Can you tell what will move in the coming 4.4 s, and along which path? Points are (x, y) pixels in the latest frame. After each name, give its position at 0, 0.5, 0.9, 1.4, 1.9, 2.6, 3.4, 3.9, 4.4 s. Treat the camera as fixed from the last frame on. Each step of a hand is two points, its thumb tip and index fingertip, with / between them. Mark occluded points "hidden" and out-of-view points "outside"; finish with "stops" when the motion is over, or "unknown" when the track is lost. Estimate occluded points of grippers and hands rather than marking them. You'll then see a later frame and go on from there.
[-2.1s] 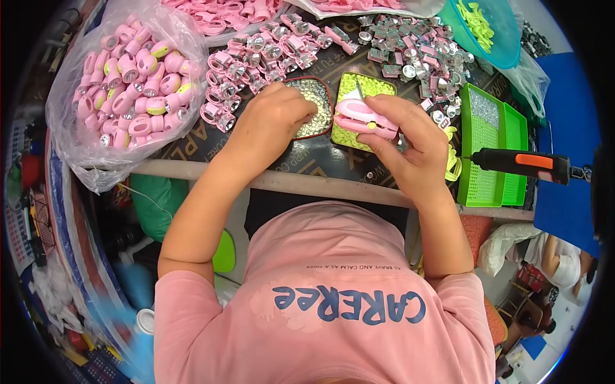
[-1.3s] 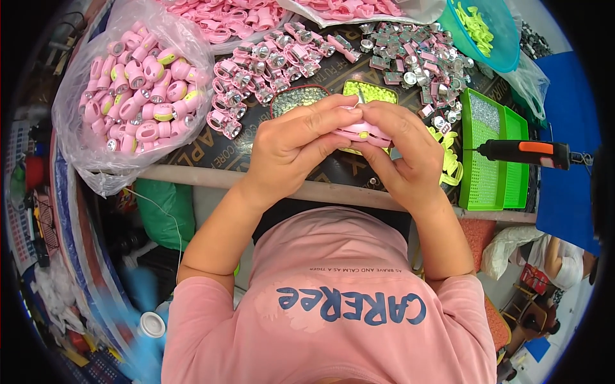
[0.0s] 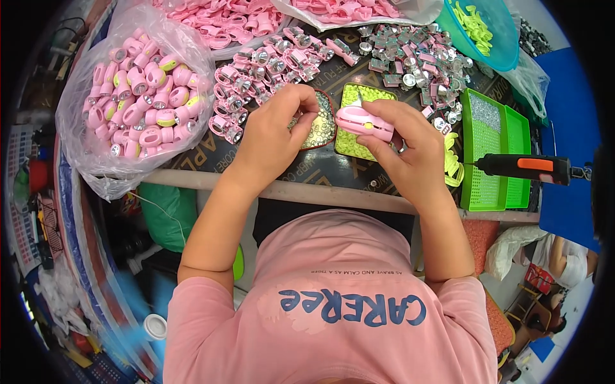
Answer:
pink mini flashlight: (365, 123) (352, 123) (354, 124) (374, 135) (361, 146) (366, 133) (359, 119) (373, 119) (365, 120)
yellow-green battery cover: hidden hidden hidden hidden hidden hidden (390, 150) (380, 143) (372, 129)
left hand: (309, 115)/(311, 102) (314, 120)/(305, 103) (315, 123)/(315, 107) (353, 151)/(361, 108) (363, 147)/(357, 106) (361, 74)/(382, 105) (351, 74)/(372, 97) (366, 80)/(386, 106) (351, 81)/(375, 99)
right hand: (364, 137)/(369, 107) (351, 137)/(356, 106) (354, 137)/(357, 107) (369, 150)/(379, 116) (362, 166)/(374, 132) (379, 109)/(377, 97) (396, 154)/(392, 144) (387, 144)/(383, 133) (381, 145)/(384, 130)

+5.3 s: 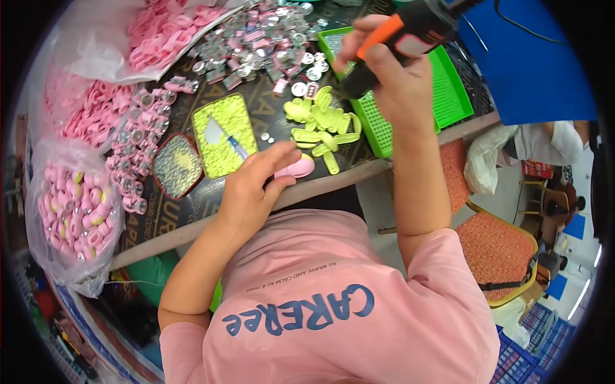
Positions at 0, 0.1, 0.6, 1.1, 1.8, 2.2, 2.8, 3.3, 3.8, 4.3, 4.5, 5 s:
pink mini flashlight: (294, 167) (300, 168) (304, 168) (302, 170) (301, 167) (300, 166) (305, 173) (303, 176) (300, 177) (304, 179) stops
yellow-green battery cover: (307, 157) (311, 158) (315, 158) (313, 160) hidden hidden (311, 165) (309, 172) (307, 173) (311, 174) stops
black and orange electric screwdriver: (396, 43) (445, 62) (445, 69) (453, 73) (405, 108) (405, 111) (462, 122) (505, 95) (502, 97) (506, 109) (438, 123) (365, 137)
left hand: (291, 182)/(290, 144) (296, 181)/(297, 148) (297, 181)/(298, 149) (296, 182)/(296, 152) (298, 180)/(295, 149) (295, 176)/(289, 145) (295, 186)/(304, 164) (295, 202)/(319, 187) (296, 204)/(313, 191) (307, 203)/(317, 191) (317, 198)/(325, 181) (315, 201)/(320, 186)
right hand: (365, 53)/(361, 24) (424, 51)/(415, 36) (405, 58)/(421, 54) (427, 56)/(437, 58) (355, 121)/(373, 107) (351, 123)/(372, 109) (406, 128)/(429, 108) (481, 75)/(490, 79) (480, 78)/(489, 80) (513, 88)/(509, 98) (435, 111)/(435, 106) (314, 142)/(336, 126)

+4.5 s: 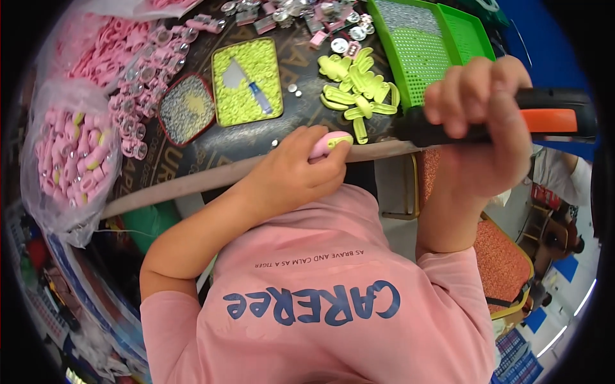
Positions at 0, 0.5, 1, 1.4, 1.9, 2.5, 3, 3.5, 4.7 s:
pink mini flashlight: (330, 144) (328, 145) (331, 144) (332, 132) (279, 109) (276, 108) (253, 118) (216, 128) hidden
black and orange electric screwdriver: (504, 116) (418, 106) (398, 140) (452, 81) (416, 26) stops
left hand: (334, 168)/(348, 151) (332, 172)/(342, 155) (338, 171)/(340, 159) (323, 162)/(332, 153) (260, 111)/(264, 80) (261, 115)/(263, 84) (240, 142)/(237, 93) (206, 151)/(197, 102) (70, 129)/(59, 115)
right hand: (502, 102)/(500, 97) (358, 99)/(390, 85) (335, 121)/(381, 115) (401, 74)/(427, 48) (317, 117)/(308, 71) (292, 119)/(284, 83) (277, 126)/(263, 90) (243, 136)/(222, 100) (161, 62)/(157, 47)

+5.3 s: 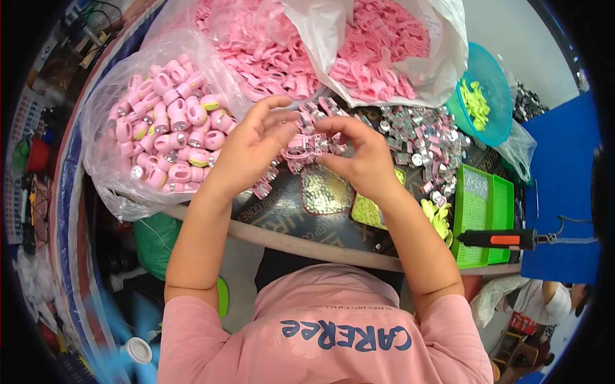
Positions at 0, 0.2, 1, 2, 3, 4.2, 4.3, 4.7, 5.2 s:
pink flashlight half with reflector: (306, 146) (325, 177) (345, 182) (338, 178) (334, 185) (354, 190) stops
left hand: (289, 129)/(290, 105) (331, 181)/(333, 152) (341, 168)/(350, 164) (332, 166)/(341, 164) (328, 174)/(339, 171) (350, 179)/(358, 177) (352, 179)/(360, 178) (358, 182)/(366, 182) (355, 177)/(364, 178)
right hand: (319, 157)/(317, 127) (343, 191)/(341, 160) (388, 184)/(390, 181) (376, 193)/(374, 188) (376, 189)/(372, 186) (375, 204)/(375, 193) (374, 206)/(376, 193) (364, 207)/(363, 197) (366, 201)/(363, 193)

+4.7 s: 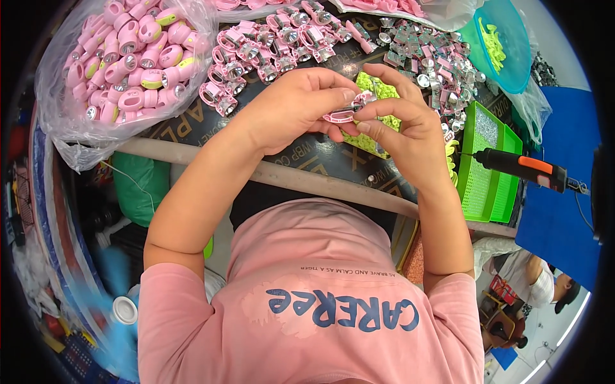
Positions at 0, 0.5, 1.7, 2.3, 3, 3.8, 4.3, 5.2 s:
pink flashlight half with reflector: (350, 108) (347, 105) (308, 87) (295, 92) (299, 101) (282, 100) (290, 98) (316, 97)
left hand: (352, 93)/(362, 97) (348, 86)/(360, 91) (299, 73)/(315, 72) (285, 80)/(302, 75) (289, 89)/(305, 86) (272, 87)/(288, 85) (279, 85)/(296, 83) (291, 47)/(335, 78)
right hand: (359, 127)/(358, 114) (362, 119)/(358, 108) (360, 121)/(357, 113) (360, 122)/(354, 115) (369, 121)/(364, 114) (353, 77)/(347, 68) outside (362, 101)/(359, 82)

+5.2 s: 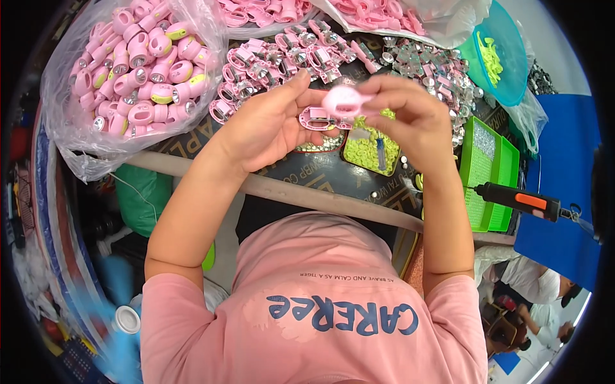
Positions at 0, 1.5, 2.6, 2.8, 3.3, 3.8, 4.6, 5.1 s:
pink flashlight half with reflector: (325, 118) (342, 128) (347, 132) (343, 131) (342, 128) (341, 137) (337, 143) (339, 144)
pink flashlight shell half: (347, 102) (343, 120) (348, 123) (344, 121) (343, 118) (341, 124) (337, 129) (339, 132)
left hand: (301, 69)/(342, 100) (344, 115)/(352, 109) (339, 137)/(349, 96) (335, 141)/(344, 94) (334, 140)/(337, 88) (312, 126)/(337, 99) (310, 126)/(333, 107) (317, 134)/(337, 109)
right hand: (368, 122)/(366, 105) (357, 143)/(358, 115) (357, 149)/(366, 113) (354, 151)/(365, 111) (360, 143)/(366, 108) (354, 150)/(361, 116) (344, 155)/(352, 123) (345, 153)/(346, 121)

